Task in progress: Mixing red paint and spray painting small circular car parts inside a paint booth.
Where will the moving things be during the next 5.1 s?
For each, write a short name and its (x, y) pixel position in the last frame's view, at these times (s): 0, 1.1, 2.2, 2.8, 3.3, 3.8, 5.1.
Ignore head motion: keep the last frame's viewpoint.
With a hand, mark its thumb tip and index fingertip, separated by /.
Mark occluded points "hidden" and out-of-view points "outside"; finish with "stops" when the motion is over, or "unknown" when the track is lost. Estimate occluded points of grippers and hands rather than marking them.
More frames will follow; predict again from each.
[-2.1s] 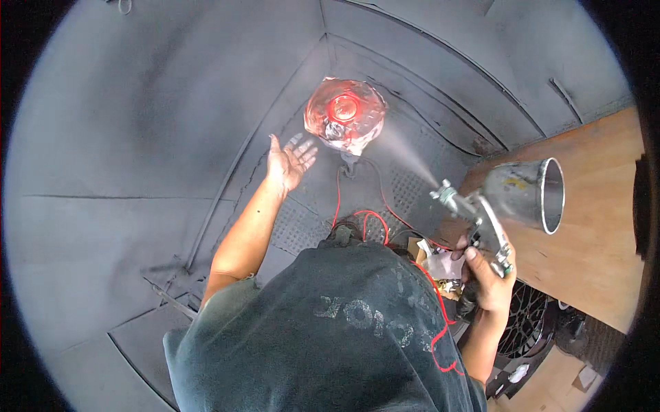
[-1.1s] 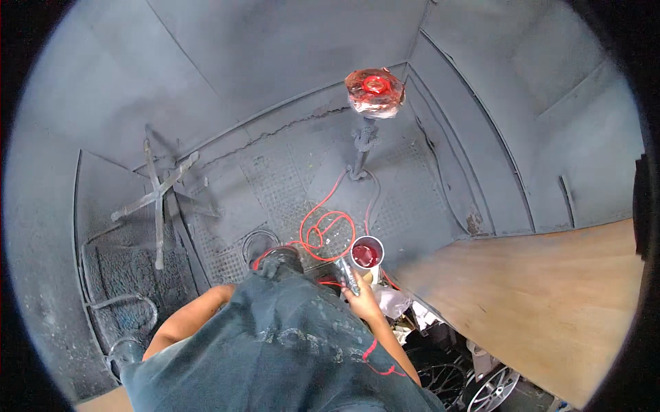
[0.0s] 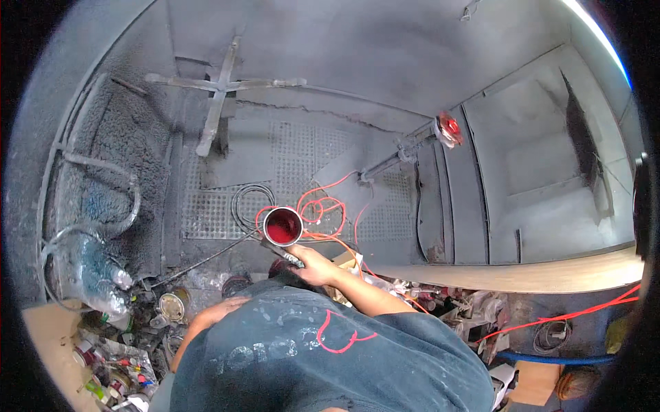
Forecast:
metal spray gun with paint cup: (282, 235) (255, 305) (61, 232) (59, 249) hidden hidden hidden
orange air hose: (320, 214) (313, 265) (264, 269) (320, 214) stops
left hand: (245, 316)/(256, 306) (222, 363)/(217, 359) (161, 375)/(159, 371) (182, 349)/(184, 340) (257, 401)/(263, 391) outside/(303, 406) (285, 296)/(284, 294)
right hand: (292, 268)/(282, 247) (272, 315)/(256, 297) (50, 247)/(76, 232) (106, 301)/(105, 274) (290, 387)/(296, 381) (296, 408)/(287, 400) (360, 371)/(356, 369)

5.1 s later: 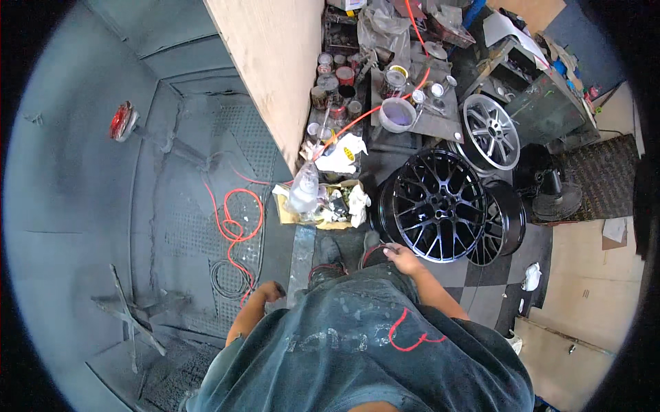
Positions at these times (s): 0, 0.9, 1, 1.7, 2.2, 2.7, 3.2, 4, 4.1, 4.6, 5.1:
left hand: (282, 297)/(283, 295) (276, 263)/(272, 263) (274, 257)/(271, 258) (313, 206)/(311, 206) (307, 204)/(306, 201) (382, 240)/(383, 240) (463, 294)/(458, 291) (547, 308)/(540, 315) (554, 300)/(551, 304) (577, 261)/(575, 261) (591, 212)/(590, 211)
right hand: (385, 252)/(388, 248) (389, 238)/(392, 244) (389, 235)/(391, 242) (416, 140)/(415, 146) (406, 184)/(407, 187) (401, 292)/(401, 292) (454, 335)/(449, 339) (526, 309)/(523, 307) (532, 310)/(529, 310) (535, 301)/(532, 304) (570, 245)/(568, 246)

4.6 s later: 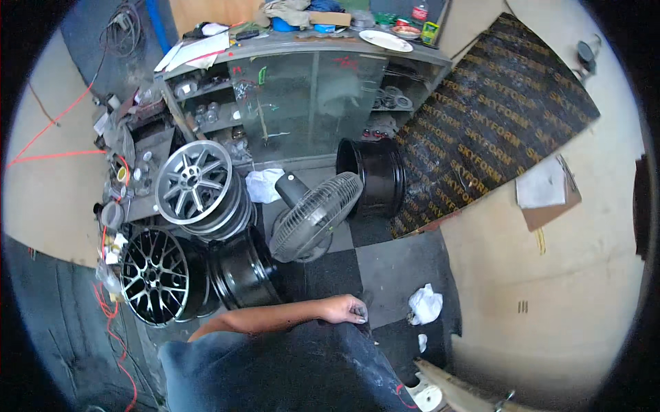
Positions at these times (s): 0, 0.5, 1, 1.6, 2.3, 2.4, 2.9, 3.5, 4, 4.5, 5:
paint-stained cardboard strip: hidden hidden (418, 66) (418, 66) (417, 67) (417, 67) (422, 80) (462, 127) (484, 145) (482, 158) (478, 159)
dark round center cap: hidden hidden hidden hidden hidden hidden (397, 81) (435, 132) (451, 144) (469, 146) (459, 141)
dark round center cap: hidden hidden hidden hidden hidden hidden (414, 94) (452, 155) (465, 171) (462, 180) (456, 178)
dark round center cap: hidden hidden hidden hidden hidden hidden (424, 107) (461, 174) (470, 192) (468, 203) (463, 201)
left hand: (363, 324)/(365, 322) (409, 205)/(408, 202) (416, 146)/(414, 146) (399, 86)/(399, 87) (392, 76)/(392, 74) (390, 76)/(392, 73) (398, 97)/(399, 99) (435, 149)/(435, 153) (448, 164)/(442, 169) (465, 154)/(477, 142) (457, 151)/(463, 142)
right hand: (376, 363)/(372, 367) (448, 255)/(447, 256) (434, 235)/(433, 236) (453, 245)/(451, 245) (450, 252)/(442, 256) (449, 245)/(443, 248) (453, 227)/(450, 228) (464, 192)/(462, 188) (473, 210)/(470, 203) (474, 218)/(473, 212) (470, 217)/(468, 211)

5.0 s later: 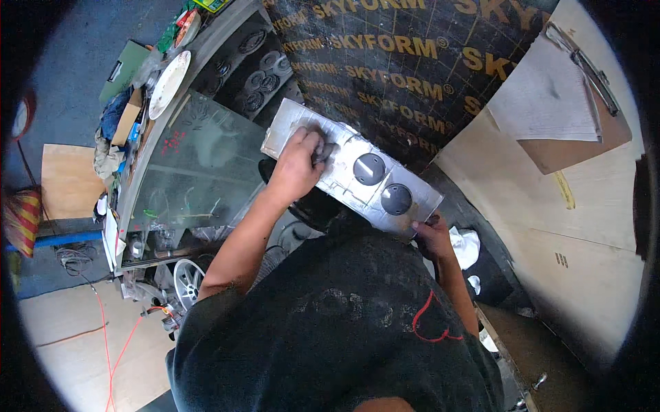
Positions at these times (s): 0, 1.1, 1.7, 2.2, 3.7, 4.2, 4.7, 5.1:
paint-stained cardboard strip: (353, 170) (347, 168) (327, 165) (284, 152) (298, 122) (296, 122) (291, 112) (278, 114)
dark round center cap: (315, 146) (344, 156) (348, 193) hidden hidden (231, 5) stops
dark round center cap: (369, 169) (358, 168) hidden hidden (326, 150) (322, 152) (292, 123) (286, 125)
dark round center cap: (396, 199) (383, 193) (370, 190) (343, 170) (220, 26) (217, 28) stops
left hand: (321, 165)/(322, 141) (350, 183)/(362, 150) (345, 201)/(351, 194) (335, 188)/(344, 183) (217, 23)/(209, 26) (243, 4)/outside (300, 137)/(318, 119) (295, 146)/(311, 124)
right hand: (413, 224)/(415, 204) (405, 216)/(405, 198) (392, 212)/(392, 194) (375, 192)/(371, 174) (373, 181)/(379, 167) (368, 185)/(377, 167) (365, 173)/(374, 156) (360, 165)/(362, 151)

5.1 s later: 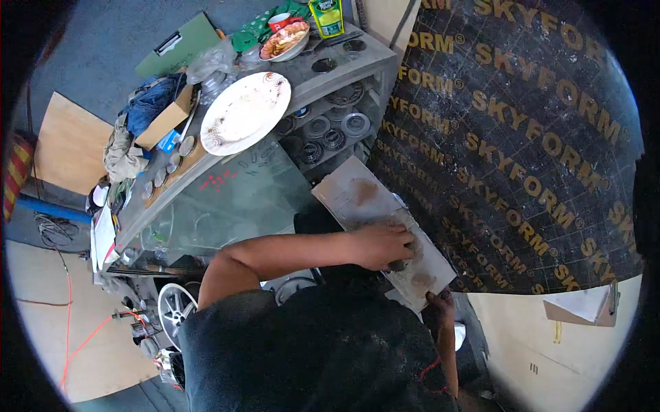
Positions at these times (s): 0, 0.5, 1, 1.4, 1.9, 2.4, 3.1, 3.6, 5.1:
paint-stained cardboard strip: (384, 232) (395, 249) (415, 254) (406, 286) (383, 366) outside outside outside outside
dark round center cap: (399, 260) (357, 62) (336, 61) hidden hidden hidden hidden hidden hidden
left hand: (388, 271)/(412, 256) (368, 74)/(353, 58) (389, 176)/(378, 162) (394, 347)/(397, 339) (384, 397)/(381, 388) outside outside outside outside
right hand: (429, 295)/(430, 278) (432, 306)/(440, 289) (447, 305)/(453, 288) (454, 297)/(450, 282) (414, 353)/(406, 348) (348, 404)/(337, 403) outside outside outside

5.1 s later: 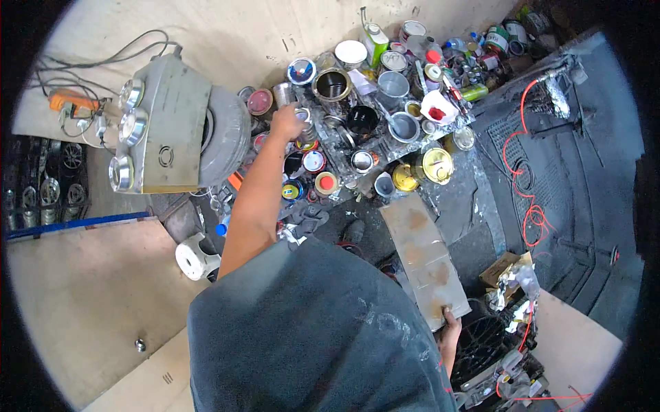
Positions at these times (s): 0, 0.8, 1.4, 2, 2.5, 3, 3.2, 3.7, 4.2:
paint-stained cardboard strip: (425, 260) (430, 235) (455, 240) (451, 236) (459, 247) (459, 259) (456, 258) (448, 245) (435, 287)
silver hexagonal ring cap: (302, 116) (411, 213) (413, 216) (426, 220) (442, 228) (442, 241) (436, 239) (416, 231) (393, 281)
silver hexagonal ring cap: hidden hidden hidden hidden hidden (280, 158) (279, 159) (305, 177) (389, 308)
left hand: (305, 124)/(296, 105) (395, 221)/(405, 182) (375, 225)/(381, 213) (378, 220)/(385, 208) (267, 152)/(268, 151) (272, 151)/(272, 149) (271, 151)/(271, 150) (291, 188)/(290, 177) (386, 316)/(400, 295)
right hand: (447, 307)/(451, 298) (475, 274)/(471, 255) (510, 269)/(504, 252) (455, 260)/(451, 247) (461, 273)/(459, 260) (462, 285)/(459, 273) (459, 282)/(456, 272) (451, 271)/(447, 256) (428, 307)/(424, 293)

